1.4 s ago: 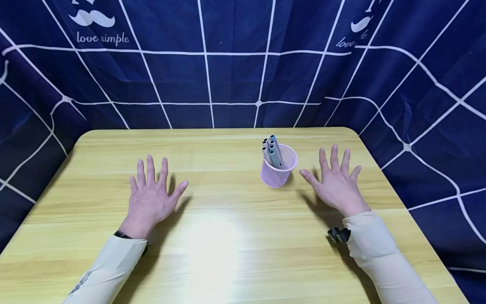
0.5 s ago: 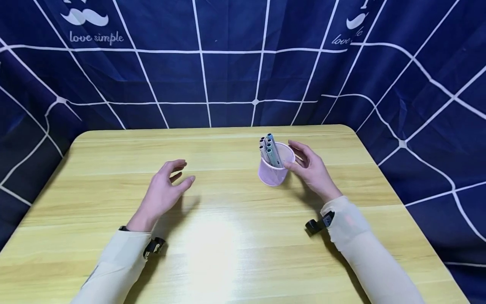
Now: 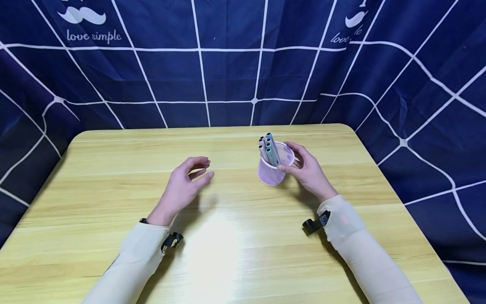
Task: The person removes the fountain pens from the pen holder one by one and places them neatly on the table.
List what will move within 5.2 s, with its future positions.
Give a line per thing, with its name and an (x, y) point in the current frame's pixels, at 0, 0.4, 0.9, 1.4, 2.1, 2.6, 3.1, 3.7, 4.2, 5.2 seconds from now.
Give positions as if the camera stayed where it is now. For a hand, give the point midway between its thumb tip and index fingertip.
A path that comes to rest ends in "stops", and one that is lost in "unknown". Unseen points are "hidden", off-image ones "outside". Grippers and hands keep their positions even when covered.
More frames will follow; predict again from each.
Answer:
pale pink fountain pen: (265, 156) (265, 156) (265, 156) (265, 156) (265, 156) (266, 156) (266, 155) (262, 149) (252, 138) (212, 166)
left hand: (217, 168) (233, 163) (256, 152) (265, 150) (268, 151) (270, 150) (270, 148) (263, 138) (247, 123) (215, 138)

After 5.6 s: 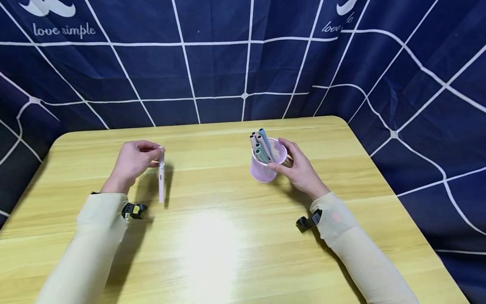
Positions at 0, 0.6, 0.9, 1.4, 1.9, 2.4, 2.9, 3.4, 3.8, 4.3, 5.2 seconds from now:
pale pink fountain pen: (162, 177) (141, 189) (137, 188) stops
left hand: (169, 149) (151, 165) (147, 165) (146, 167) (147, 167) (147, 165) (151, 150) (195, 148) (239, 154) (263, 159) (273, 156)

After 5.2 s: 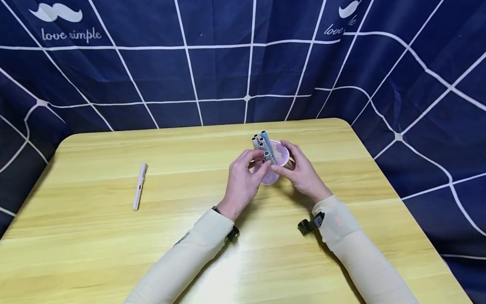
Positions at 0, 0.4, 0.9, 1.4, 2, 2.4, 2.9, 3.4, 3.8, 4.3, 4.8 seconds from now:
mint green fountain pen: (269, 159) (269, 160) (270, 158) (270, 158) (270, 152) (263, 145) (230, 144) (200, 161) (183, 171) (167, 179) (159, 184)
left hand: (275, 158) (274, 157) (279, 157) (278, 153) (274, 139) (261, 126) (225, 119) (201, 134) (186, 143) (173, 153) (169, 160)

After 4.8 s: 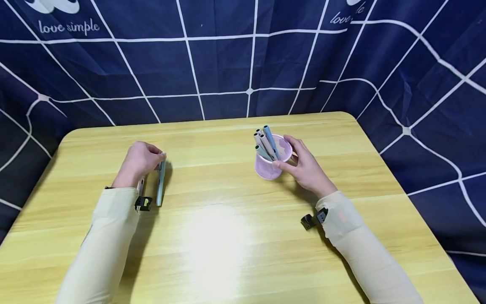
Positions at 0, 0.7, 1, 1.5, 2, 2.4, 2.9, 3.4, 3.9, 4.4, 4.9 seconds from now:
mint green fountain pen: (161, 180) (161, 182) (160, 180) (158, 178) (158, 178) (157, 177) (152, 176) stops
left hand: (170, 156) (172, 162) (165, 161) (166, 158) (168, 159) (169, 159) (164, 152) (169, 145) (215, 141) (251, 149) (263, 147)

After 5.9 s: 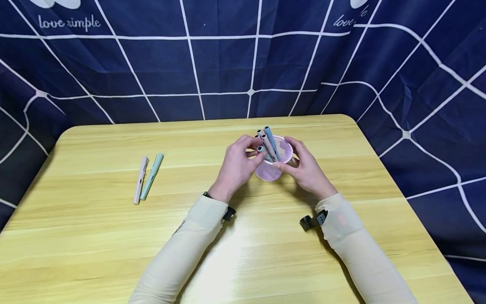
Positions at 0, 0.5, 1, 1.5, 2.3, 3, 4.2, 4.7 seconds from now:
mint green fountain pen: (267, 155) (267, 156) (264, 152) (251, 140) (212, 152) (182, 164) (169, 180) (172, 179)
left hand: (271, 149) (272, 148) (267, 138) (245, 119) (209, 123) (190, 137) (178, 159) (179, 161)

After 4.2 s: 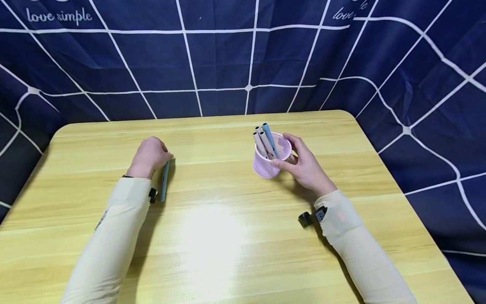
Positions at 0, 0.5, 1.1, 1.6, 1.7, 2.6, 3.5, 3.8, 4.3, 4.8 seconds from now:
left hand: (175, 157) (176, 159) (175, 156) (176, 153) (177, 153) (222, 137) (260, 137) (264, 137) stops

